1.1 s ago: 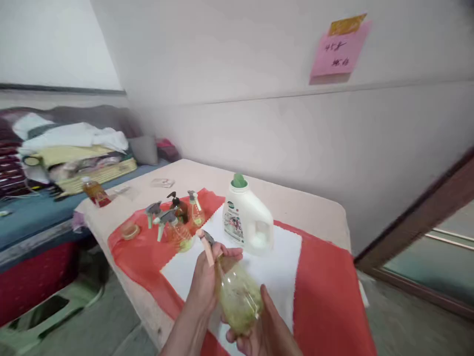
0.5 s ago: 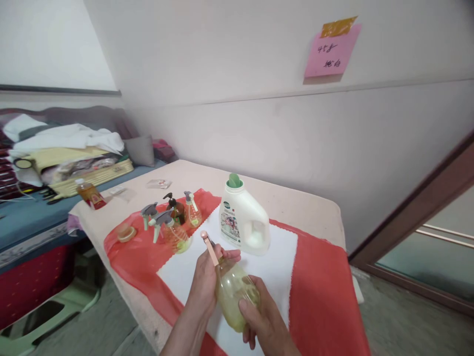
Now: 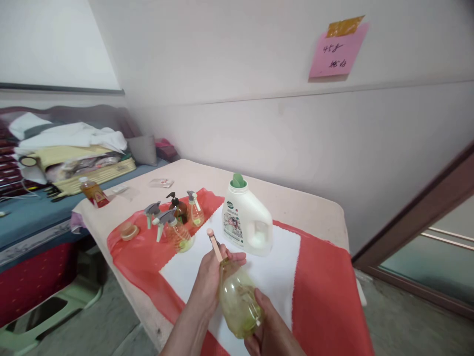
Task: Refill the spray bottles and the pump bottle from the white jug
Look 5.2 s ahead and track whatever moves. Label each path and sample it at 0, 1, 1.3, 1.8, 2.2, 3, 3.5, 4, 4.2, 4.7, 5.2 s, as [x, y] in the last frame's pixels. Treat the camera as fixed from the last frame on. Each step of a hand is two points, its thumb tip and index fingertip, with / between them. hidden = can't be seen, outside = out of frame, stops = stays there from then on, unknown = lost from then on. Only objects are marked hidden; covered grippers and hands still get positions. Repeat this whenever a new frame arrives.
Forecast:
round yellow spray bottle with pink trigger: [238, 299] [355, 241] [336, 241] [318, 240] stops
ribbed yellow spray bottle: [181, 236] [181, 236] [181, 236] [181, 236] [181, 236] [207, 254] [244, 295] [240, 305] [237, 303] [236, 305] [238, 299]
grey spray head with pale green trigger and tube: [167, 218] [167, 218] [167, 218] [167, 218] [167, 218] [174, 219] [224, 234] [216, 237] [218, 241] [214, 238] [210, 238]
left hand: [225, 244]/[231, 256] [240, 252]/[246, 250] [241, 250]/[246, 250] [242, 250]/[246, 249] [204, 237]/[203, 236] [167, 228]/[172, 233] [204, 237]/[210, 244] [224, 246]/[233, 248] [227, 249]/[232, 248] [221, 248]/[226, 247] [220, 245]/[224, 244]
right hand: [256, 283]/[236, 296] [342, 248]/[344, 234] unknown

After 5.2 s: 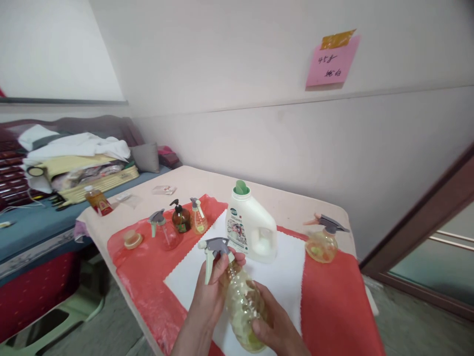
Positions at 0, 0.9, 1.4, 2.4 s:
ribbed yellow spray bottle: [245, 310] [249, 318] [244, 319] [248, 296]
grey spray head with pale green trigger and tube: [216, 246] [216, 245] [203, 240] [155, 243]
left hand: [226, 253]/[230, 252] [224, 252]/[232, 253] [210, 245]/[218, 244] [164, 239]/[170, 236]
right hand: [259, 321]/[245, 283] [265, 298]/[240, 292] [258, 326]/[240, 294] [246, 312]/[253, 279]

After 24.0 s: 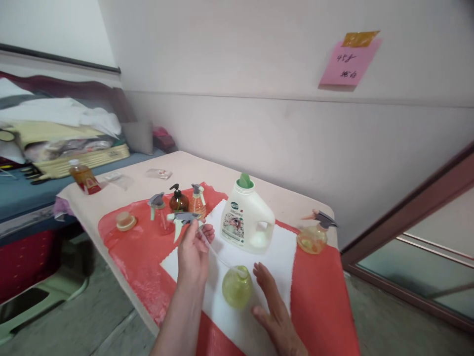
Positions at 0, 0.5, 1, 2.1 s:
ribbed yellow spray bottle: [237, 287] [239, 287] [263, 277] [285, 288]
grey spray head with pale green trigger and tube: [186, 219] [188, 230] [242, 239] [239, 236]
left hand: [196, 220]/[201, 221] [205, 229]/[203, 226] [254, 245]/[247, 237] [256, 242]/[257, 244]
right hand: [256, 306]/[261, 270] [235, 311]/[242, 269] [257, 304]/[263, 260] [290, 270]/[270, 271]

